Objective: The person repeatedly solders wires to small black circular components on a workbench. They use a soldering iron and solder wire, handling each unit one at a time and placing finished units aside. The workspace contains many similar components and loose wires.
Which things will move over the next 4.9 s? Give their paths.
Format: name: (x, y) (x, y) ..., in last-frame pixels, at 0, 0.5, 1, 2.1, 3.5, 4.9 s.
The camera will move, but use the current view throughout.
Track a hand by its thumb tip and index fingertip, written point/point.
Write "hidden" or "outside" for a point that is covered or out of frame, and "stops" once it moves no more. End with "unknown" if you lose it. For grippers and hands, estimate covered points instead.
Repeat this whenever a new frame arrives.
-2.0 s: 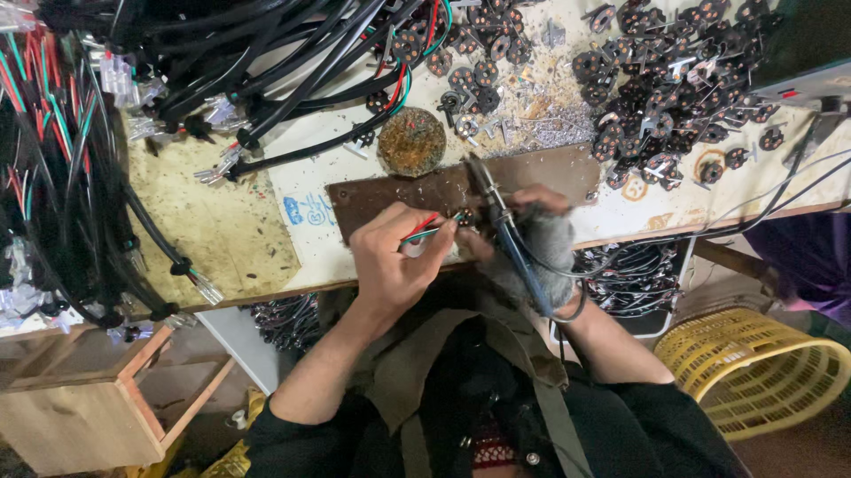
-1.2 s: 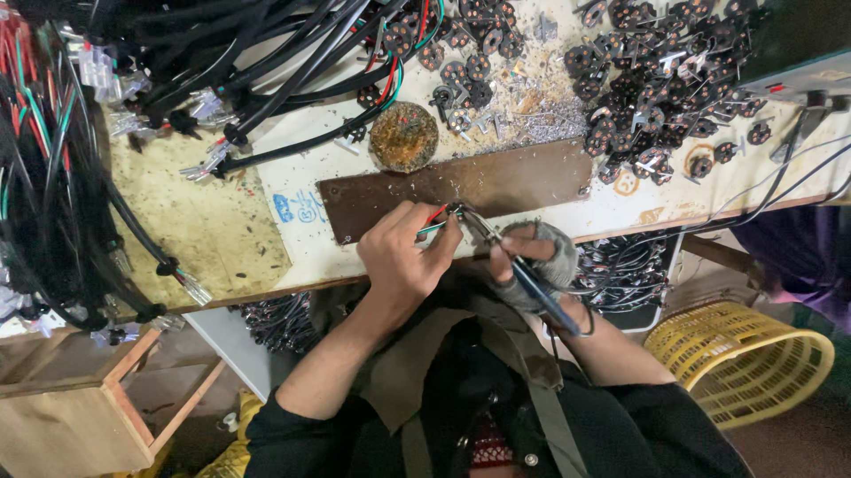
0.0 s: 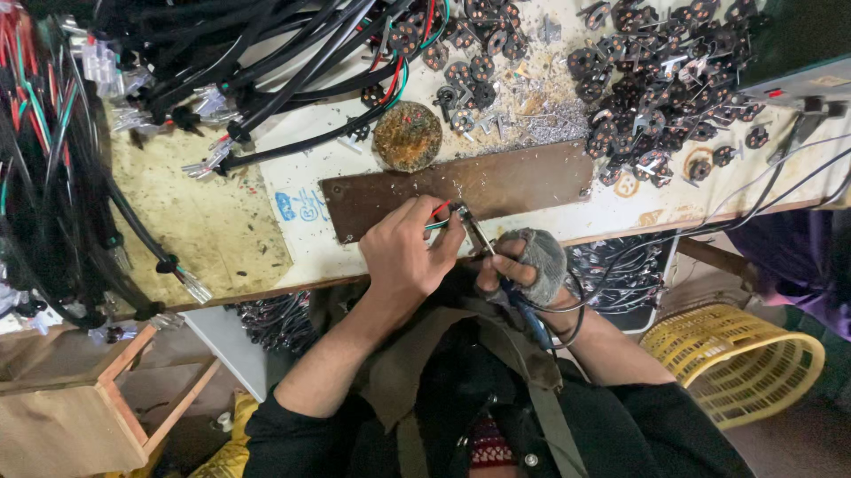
soldering iron: (511, 284) (531, 274) (523, 273) (516, 274) (481, 238) (524, 240)
black cable with red and green wires: (435, 219) (436, 221) (437, 220) (433, 217) (433, 228) (396, 216)
small black round component: (457, 208) (460, 212) (460, 209) (456, 207) hidden (432, 212)
left hand: (458, 218)/(445, 214) (458, 219)/(444, 217) (460, 219)/(445, 215) (456, 216)/(443, 214) (447, 226)/(436, 213) (416, 188)/(404, 208)
right hand: (497, 264)/(510, 263) (510, 247)/(523, 236) (495, 257)/(507, 247) (498, 250)/(511, 250) (449, 231)/(474, 224) (490, 223)/(527, 195)

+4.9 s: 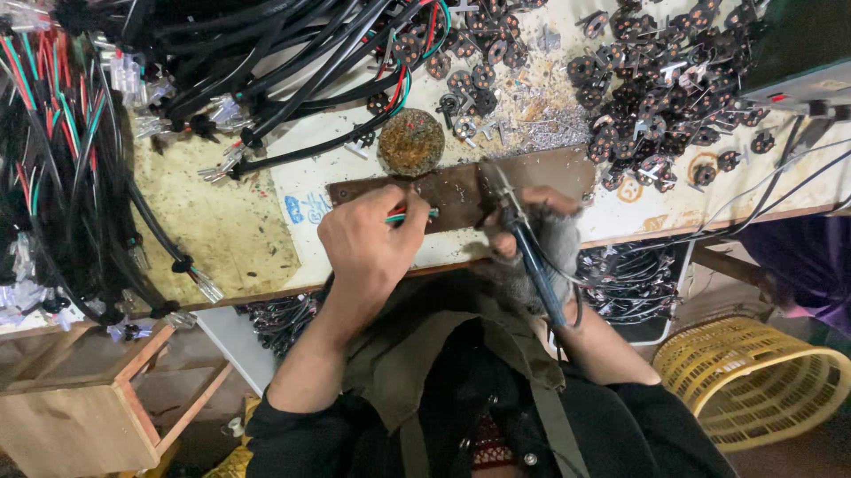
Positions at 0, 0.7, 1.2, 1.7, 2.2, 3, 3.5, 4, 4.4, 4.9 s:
soldering iron: (524, 242) (500, 245) (502, 243) (502, 243) (523, 275) (523, 274) (527, 275) (517, 286) (533, 273) (545, 267)
black cable with red and green wires: (398, 218) (451, 230) (440, 239) (434, 230) stops
small black round component: (432, 214) (466, 220) (456, 217) stops
left hand: (417, 190)/(405, 210) (451, 235)/(450, 228) (456, 245)/(449, 246) (456, 223)/(442, 225) stops
right hand: (490, 226)/(527, 198) (463, 241)/(493, 222) (464, 238)/(498, 217) (467, 237)/(502, 211) (503, 252)/(515, 244) (508, 255)/(511, 252) (502, 251)/(512, 242) (493, 268)/(506, 265) (505, 245)/(514, 236) (523, 236)/(540, 234)

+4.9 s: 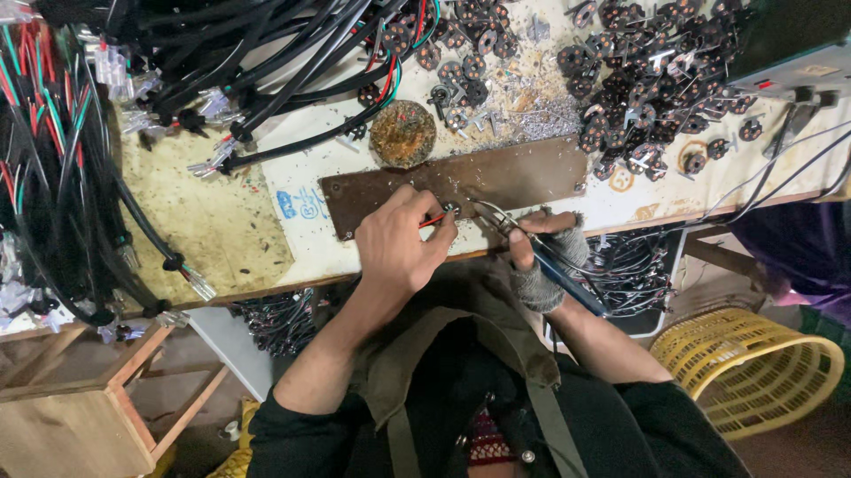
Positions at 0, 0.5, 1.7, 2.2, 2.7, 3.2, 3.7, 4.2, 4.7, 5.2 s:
soldering iron: (541, 260) (520, 269) (508, 259) (598, 143) hidden hidden hidden hidden (598, 120) (568, 188)
right hand: (518, 230)/(535, 228) (496, 247)/(510, 248) (483, 238)/(496, 226) (569, 106)/(604, 105) (760, 42)/outside (788, 104)/(847, 93) (768, 116)/(791, 104) (725, 111)/(711, 101) (619, 58)/(616, 57) (526, 160)/(573, 137)

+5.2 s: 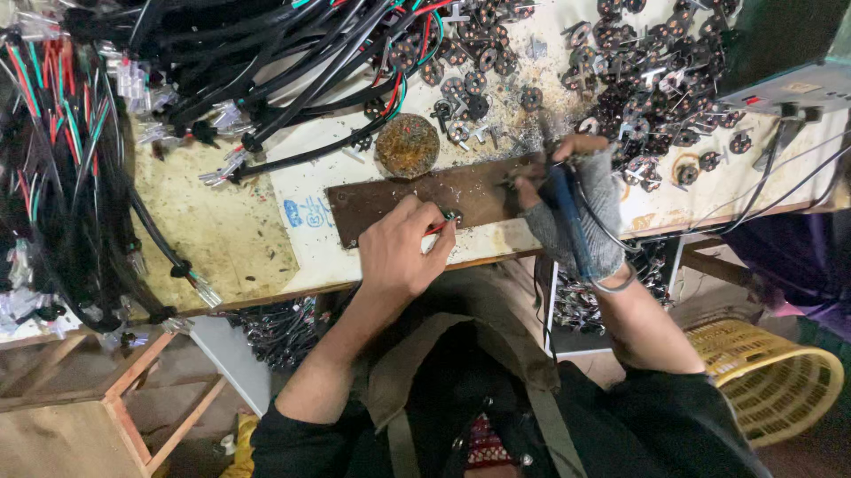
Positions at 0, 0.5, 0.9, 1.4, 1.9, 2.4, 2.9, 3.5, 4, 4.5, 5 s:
soldering iron: (562, 199) (546, 208) (693, 170) (597, 158) (492, 256) (556, 218) (546, 224) (540, 219) (516, 232) (540, 242) (550, 217)
black cable with red and green wires: (433, 231) (432, 229) (431, 233) (438, 230) (436, 233) (430, 231) (433, 231) (257, 279) hidden hidden hidden
small black round component: hidden hidden hidden hidden (525, 187) (523, 184) (522, 180) (500, 196) (475, 206) (464, 210) (464, 210)
black cable with red and green wires: hidden hidden hidden hidden hidden hidden hidden hidden hidden (103, 198) (434, 247)
left hand: (453, 224)/(437, 229) (453, 224)/(438, 226) (452, 225)/(438, 232) (459, 224)/(443, 231) (455, 226)/(439, 229) (455, 224)/(441, 230) (446, 227)/(442, 213) (419, 214)/(367, 135) (139, 211)/(103, 229) (112, 254)/(96, 240) (427, 279)/(418, 260)
right hand: (521, 173)/(565, 150) (491, 198)/(537, 174) (643, 130)/(716, 134) (558, 138)/(593, 108) (497, 226)/(494, 209) (534, 180)/(563, 165) (508, 190)/(550, 187) (499, 200)/(543, 182) (474, 218)/(507, 200) (508, 233)/(519, 209) (497, 198)/(547, 177)

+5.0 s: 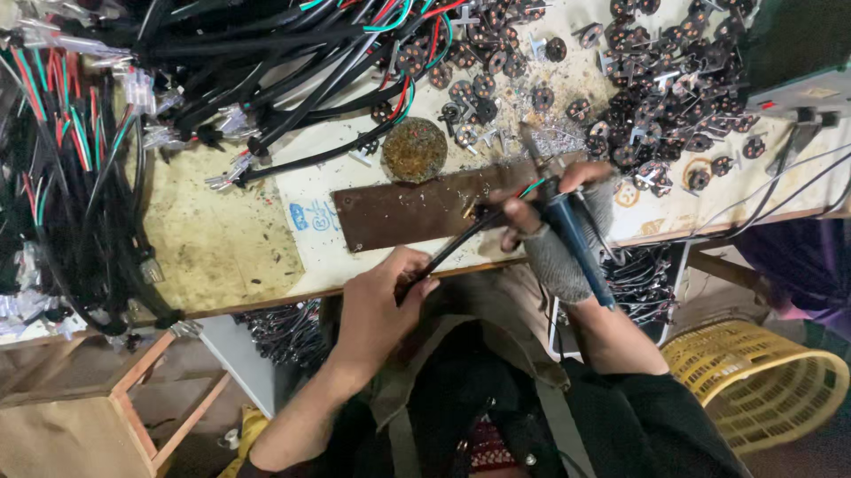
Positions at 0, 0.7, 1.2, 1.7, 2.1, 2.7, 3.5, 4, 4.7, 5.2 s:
soldering iron: (565, 223) (543, 227) (546, 228) (550, 223) (550, 227) (548, 234) (528, 248) (531, 263) (533, 287) (519, 295)
small black round component: (477, 210) (477, 210) hidden hidden hidden hidden (477, 221) (471, 228) stops
black cable with red and green wires: (448, 248) (466, 244) (465, 234) (474, 229) (455, 228) (459, 231) (385, 202) (444, 239) (446, 235) (448, 232)
left hand: (439, 280)/(431, 261) (470, 224)/(482, 257) (479, 223)/(473, 239) (480, 224)/(477, 232) (474, 230)/(466, 224) (469, 230)/(461, 227) (408, 189)/(396, 194) (468, 232)/(459, 230) stops
right hand: (512, 202)/(563, 183) (498, 215)/(537, 194) (497, 228)/(538, 197) (496, 224)/(546, 198) (495, 217)/(544, 195) (491, 224)/(543, 203) (486, 237)/(520, 218) (506, 245)/(529, 224) (508, 260)/(521, 252) (502, 275)/(502, 276)

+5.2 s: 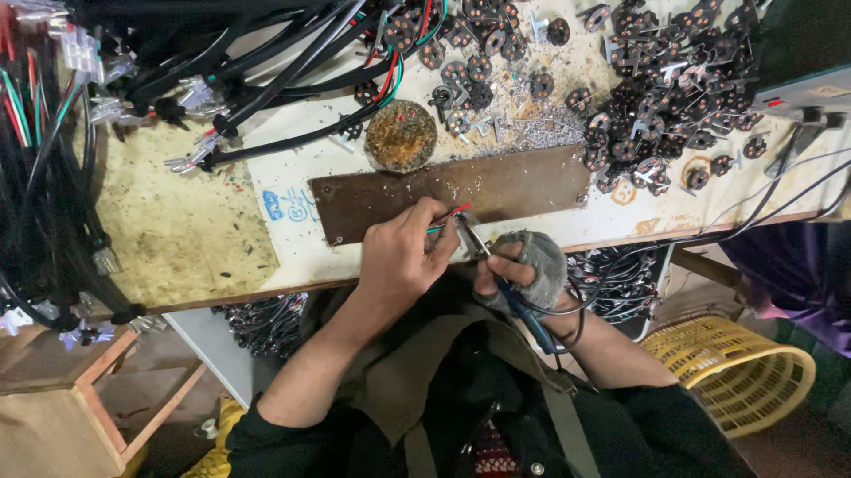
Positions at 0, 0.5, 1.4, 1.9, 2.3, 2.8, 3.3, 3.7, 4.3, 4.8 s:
soldering iron: (508, 288) (510, 288) (511, 291) (533, 284) (511, 292) (523, 275) (502, 266) (530, 257) (543, 282) (543, 282)
right hand: (491, 268)/(492, 269) (486, 267)/(498, 263) (486, 275)/(497, 275) (494, 263)/(506, 258) (487, 272)/(500, 271) (501, 262)/(514, 248) (487, 271)/(471, 260) (484, 251)/(499, 230) (520, 260)/(534, 250) (524, 255)/(542, 245)

